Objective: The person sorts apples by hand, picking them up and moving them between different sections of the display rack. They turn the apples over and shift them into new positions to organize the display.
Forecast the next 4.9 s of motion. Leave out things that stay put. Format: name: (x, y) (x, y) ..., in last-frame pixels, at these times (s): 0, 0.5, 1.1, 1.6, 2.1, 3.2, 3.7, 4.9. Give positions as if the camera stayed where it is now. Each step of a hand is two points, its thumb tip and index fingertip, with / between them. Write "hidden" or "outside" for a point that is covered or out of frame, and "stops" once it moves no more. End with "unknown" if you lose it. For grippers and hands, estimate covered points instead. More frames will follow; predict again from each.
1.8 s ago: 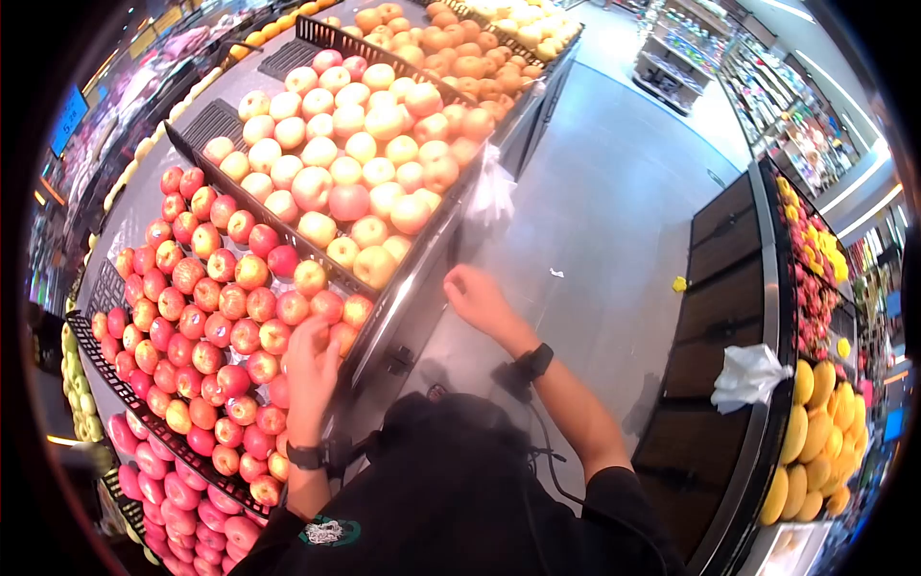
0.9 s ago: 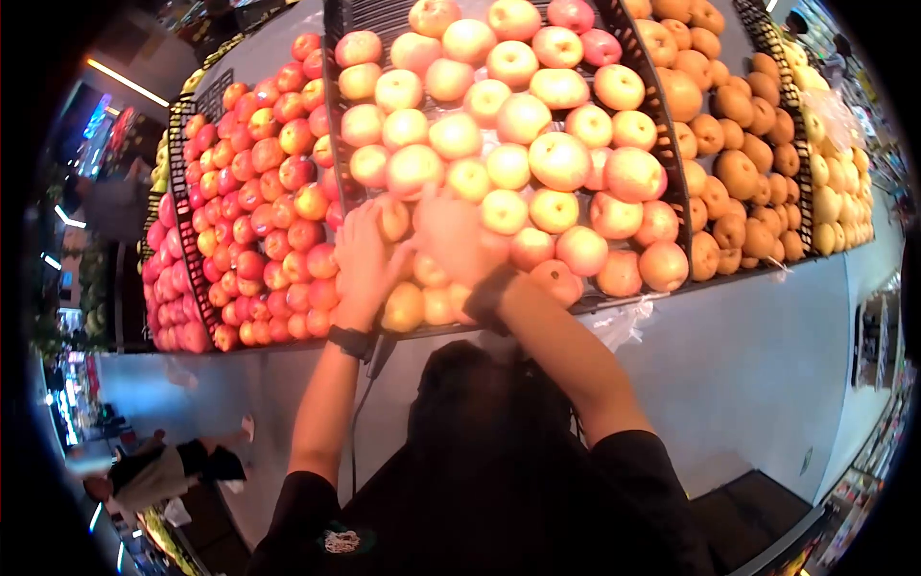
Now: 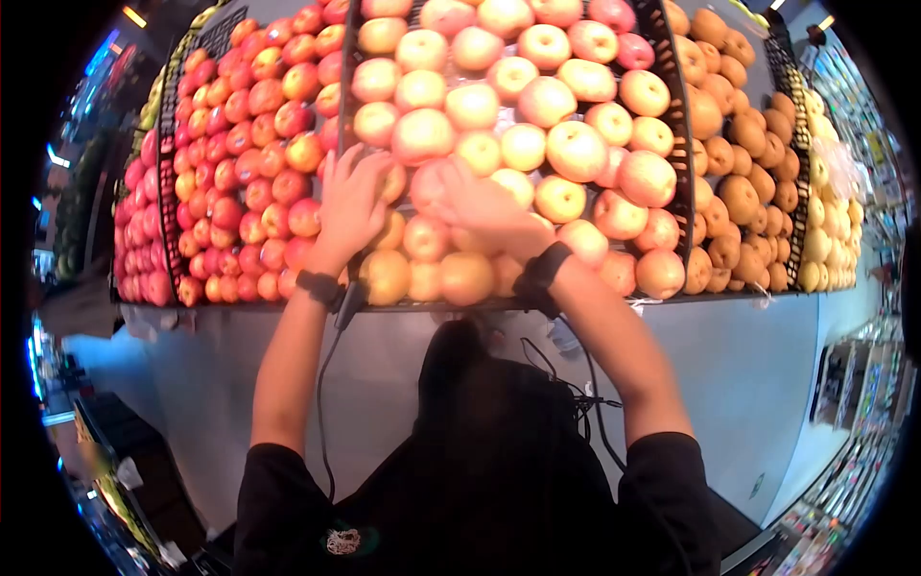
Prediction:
pale pink apple: (512, 78) (512, 78) (512, 78) (512, 78) (512, 78) (512, 78) (512, 78) (468, 50)
left hand: (378, 195)/(388, 158) (419, 162)/(436, 115) (395, 124)/(407, 101) (412, 170)/(428, 110) (401, 160)/(427, 123) (414, 163)/(409, 114) stops
right hand: (431, 209)/(441, 178) (444, 190)/(432, 177) (437, 224)/(440, 175) (429, 222)/(432, 183) (424, 206)/(433, 175) (479, 115)/(476, 91) (477, 120)/(488, 82) (429, 81)/(436, 62)

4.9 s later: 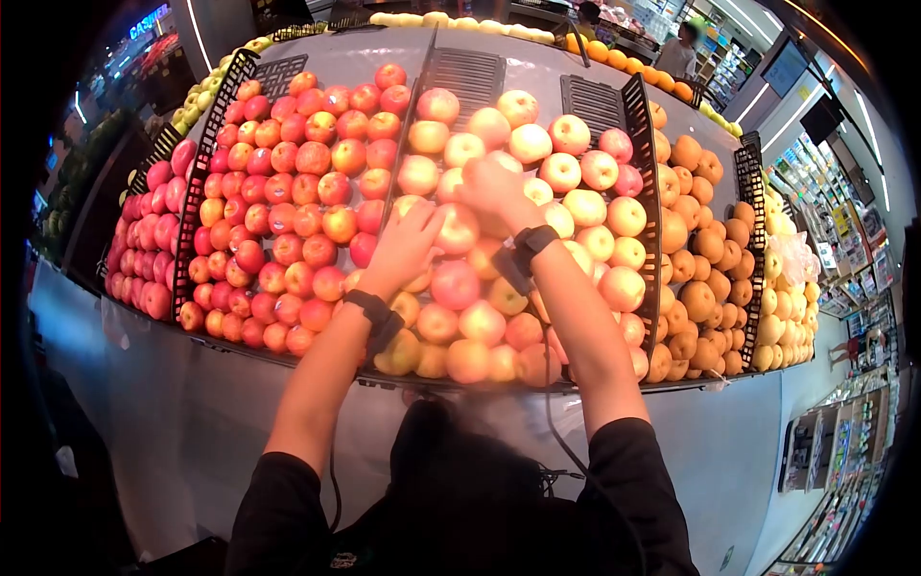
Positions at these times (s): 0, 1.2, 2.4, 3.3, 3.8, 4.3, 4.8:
left hand: (439, 253)/(444, 214) (443, 250)/(445, 200) (443, 246)/(441, 209) (442, 246)/(440, 213) (440, 247)/(440, 210) (435, 242)/(440, 217) (396, 283)/(424, 256)
right hand: (465, 190)/(472, 174) (453, 308)/(443, 267) (438, 285)/(452, 273) (455, 309)/(441, 264) (428, 286)/(444, 258) (450, 313)/(451, 263) (436, 287)/(425, 269)

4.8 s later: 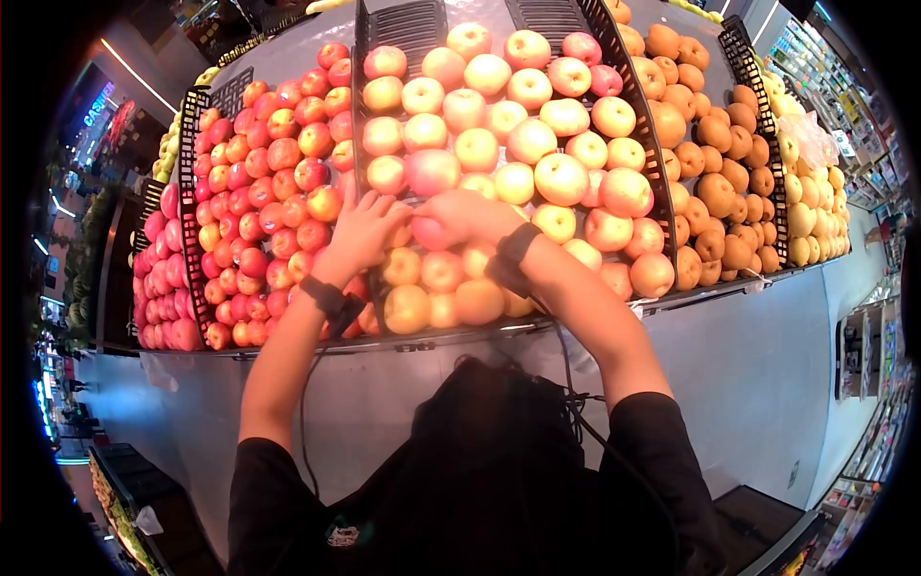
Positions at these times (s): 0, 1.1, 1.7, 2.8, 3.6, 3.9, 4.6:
left hand: (389, 243)/(407, 208) (410, 331)/(407, 284) (409, 324)/(400, 292) (399, 322)/(398, 307) (410, 325)/(403, 292) stops
right hand: (428, 235)/(413, 221) (458, 306)/(474, 277) (435, 278)/(435, 260) (448, 291)/(438, 247) (443, 281)/(429, 250) (439, 285)/(425, 255) (441, 275)/(442, 272)

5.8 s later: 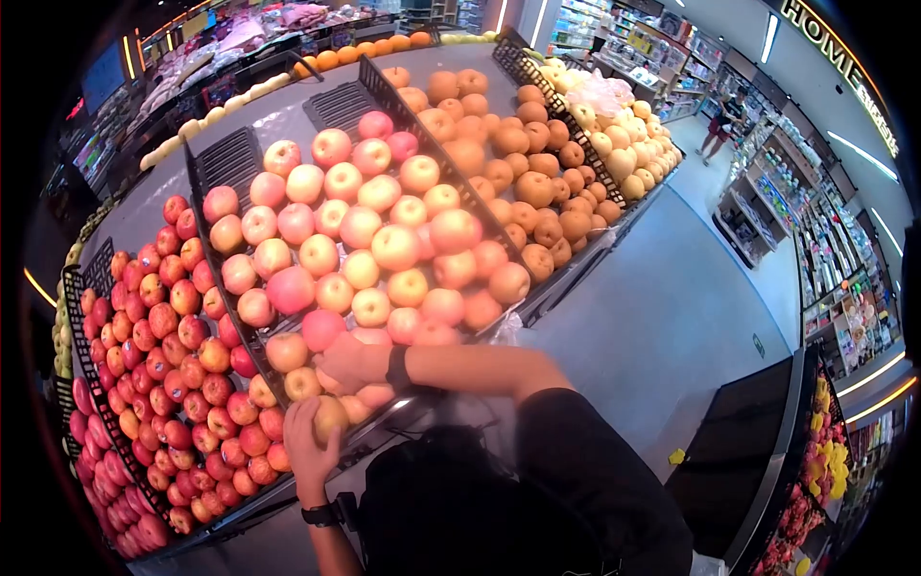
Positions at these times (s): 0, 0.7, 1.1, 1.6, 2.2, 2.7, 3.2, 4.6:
right hand: (331, 380)/(331, 368) (339, 388)/(325, 361) (329, 356)/(306, 313) (320, 297)/(326, 291) (341, 305)/(339, 278) (350, 311)/(336, 277) (345, 307)/(319, 284) (330, 308)/(326, 291)

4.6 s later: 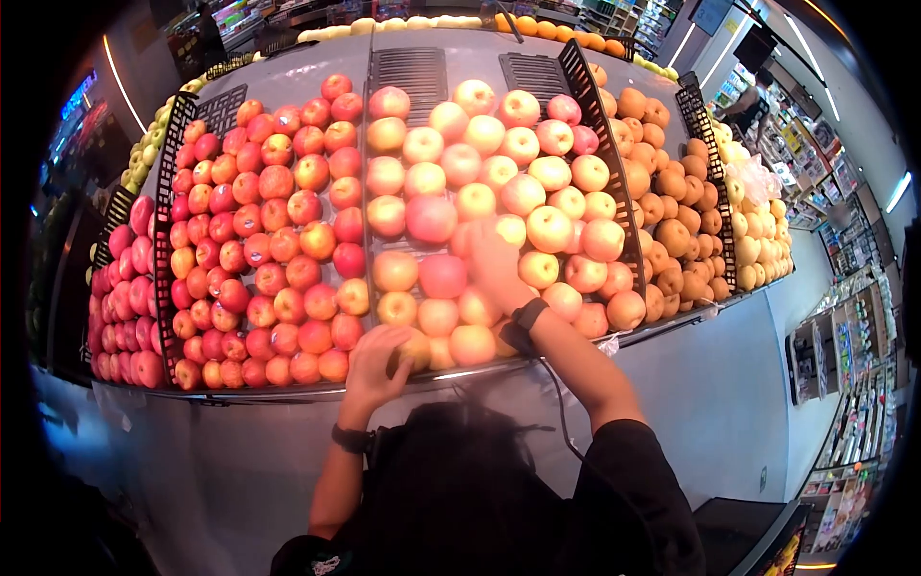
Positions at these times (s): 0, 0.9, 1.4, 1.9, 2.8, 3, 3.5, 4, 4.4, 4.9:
peach-yellow apple: (449, 121) (449, 121) (449, 121) (449, 121) (449, 121) (449, 121) (441, 116) (423, 115) (421, 148) (421, 148)
cream and pink apple: (498, 171) (498, 171) (498, 171) (498, 171) (498, 171) (498, 171) (498, 171) (498, 171) (498, 171) (452, 118)
left hand: (408, 359)/(406, 334) (409, 359)/(407, 334) (409, 356)/(406, 334) (409, 355)/(406, 336) (415, 346)/(409, 331) stops
right hand: (462, 253)/(466, 235) (465, 214)/(473, 190) (459, 215)/(486, 189) (470, 220)/(470, 186) (473, 162)/(477, 171) (466, 160)/(462, 163) (442, 116)/(439, 106) (423, 113)/(414, 101) (474, 113)/(473, 88) (450, 143)/(438, 106)

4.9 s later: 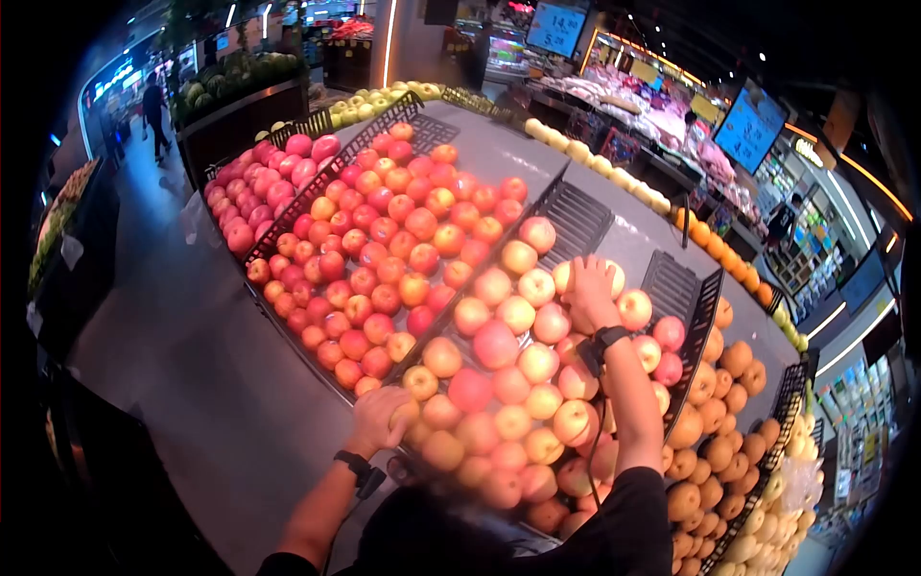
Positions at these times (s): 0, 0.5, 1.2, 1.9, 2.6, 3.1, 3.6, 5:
cream and pink apple: (571, 281) (561, 264) (565, 266) (592, 310) (585, 298) (586, 297) (590, 296) (595, 293)
left hand: (406, 417)/(407, 398) (407, 416)/(408, 398) (519, 330)/(523, 305) (563, 277)/(578, 255) (571, 282)/(583, 268) (580, 291)/(585, 271) (582, 296)/(584, 277) (587, 296)/(589, 264)
right hand: (562, 300)/(573, 263) (561, 273)/(572, 255) (561, 298)/(564, 260) (595, 319)/(591, 294) (581, 285)/(581, 280) (579, 309)/(586, 283) (606, 284)/(610, 275) (598, 265)/(606, 252)

